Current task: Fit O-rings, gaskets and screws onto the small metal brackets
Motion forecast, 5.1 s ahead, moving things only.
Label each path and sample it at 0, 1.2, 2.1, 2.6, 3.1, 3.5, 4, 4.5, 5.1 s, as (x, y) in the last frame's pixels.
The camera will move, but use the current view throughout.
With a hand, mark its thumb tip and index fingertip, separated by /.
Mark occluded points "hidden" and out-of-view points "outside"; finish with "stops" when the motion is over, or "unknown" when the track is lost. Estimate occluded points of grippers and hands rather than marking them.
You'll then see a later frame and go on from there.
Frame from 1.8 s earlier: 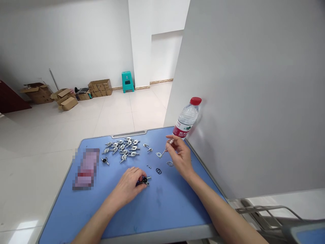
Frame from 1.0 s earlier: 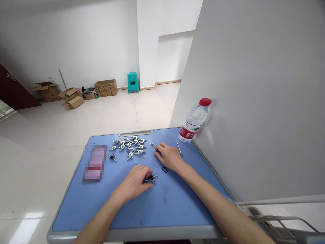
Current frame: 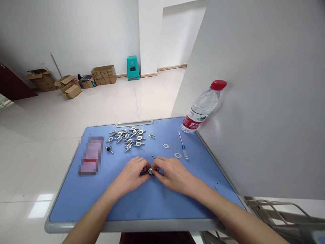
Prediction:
left hand: (148, 172)/(149, 173) (148, 171)/(149, 172) (140, 168)/(147, 166) (141, 168)/(147, 167) (142, 167)/(147, 167) (142, 167)/(147, 167) (142, 167)/(147, 167) (143, 167)/(147, 167) (142, 162)/(145, 163)
right hand: (156, 170)/(154, 173) (159, 170)/(159, 177) (167, 153)/(162, 155) (158, 155)/(158, 156) (168, 148)/(165, 151) (167, 160)/(164, 161) (167, 158)/(166, 161) (168, 154)/(166, 156) (168, 152)/(165, 155)

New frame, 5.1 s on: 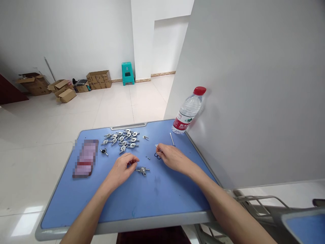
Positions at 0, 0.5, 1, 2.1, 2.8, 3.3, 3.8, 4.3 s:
black rubber O-ring: (156, 155) (144, 175) (143, 170) stops
left hand: (136, 162)/(139, 164) (136, 162)/(139, 164) (138, 167)/(143, 170) (140, 171)/(142, 170) stops
right hand: (161, 152)/(157, 155) (149, 174)/(145, 176) (148, 170)/(146, 171) (158, 158)/(154, 162) (157, 160)/(153, 162) (154, 157)/(152, 158) (156, 154)/(153, 156) (170, 140)/(167, 142)

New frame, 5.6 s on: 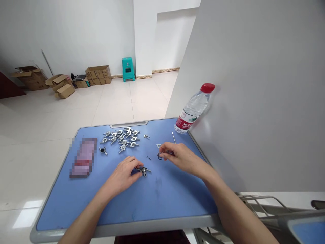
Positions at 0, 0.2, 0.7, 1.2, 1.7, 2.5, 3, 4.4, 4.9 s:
oval metal gasket: (159, 155) (156, 160) (153, 168) (152, 170) (153, 169) (153, 170) (151, 164) (143, 162) (142, 164)
left hand: (139, 172)/(143, 171) (139, 173)/(144, 170) (143, 174)/(146, 169) (144, 168)/(145, 170) (138, 176)/(153, 166) (137, 175)/(149, 170) (142, 174)/(146, 165) (140, 162)/(143, 162) (143, 162)/(141, 158)
right hand: (163, 154)/(162, 156) (161, 160)/(158, 162) (157, 166)/(155, 169) (158, 168)/(155, 171) (157, 167)/(156, 172) (160, 169)/(158, 173) (155, 163)/(154, 167) (146, 163)/(143, 165) (149, 163)/(144, 167)

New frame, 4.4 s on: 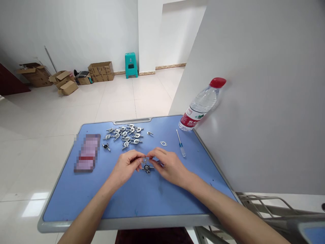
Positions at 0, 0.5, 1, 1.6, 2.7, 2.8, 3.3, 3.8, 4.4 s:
small metal lever piece: (145, 159) (144, 161) (146, 162) hidden (147, 166) (147, 166) (148, 167) stops
oval metal gasket: (147, 159) (146, 161) (146, 162) hidden (147, 167) (147, 167) (148, 168) stops
left hand: (144, 158)/(147, 159) (147, 159)/(145, 154) (144, 171)/(147, 154) (145, 169)/(149, 159) (144, 169)/(141, 171) (144, 169)/(142, 169) (147, 170)/(145, 168) (147, 170)/(146, 170) (148, 174)/(147, 168)
right hand: (151, 160)/(147, 161) (154, 160)/(148, 163) (150, 159)/(147, 162) (155, 164)/(152, 169) (155, 168)/(159, 171) (155, 169)/(159, 171) (156, 169)/(158, 172) (156, 170)/(158, 174) (157, 170)/(158, 175)

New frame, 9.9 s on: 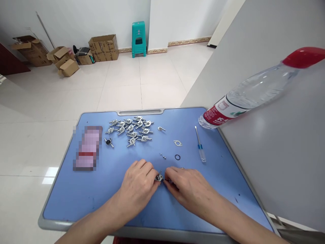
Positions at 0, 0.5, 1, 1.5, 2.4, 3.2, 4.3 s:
tiny screw: (165, 158) (165, 158) (165, 158) (165, 158) (165, 158) (165, 158) (161, 183)
right hand: (169, 178)/(171, 185) (169, 178)/(171, 185) (169, 183)/(173, 189) (185, 200)/(177, 198) (174, 214)/(162, 193) (170, 154)/(168, 155) (165, 181)/(162, 185)

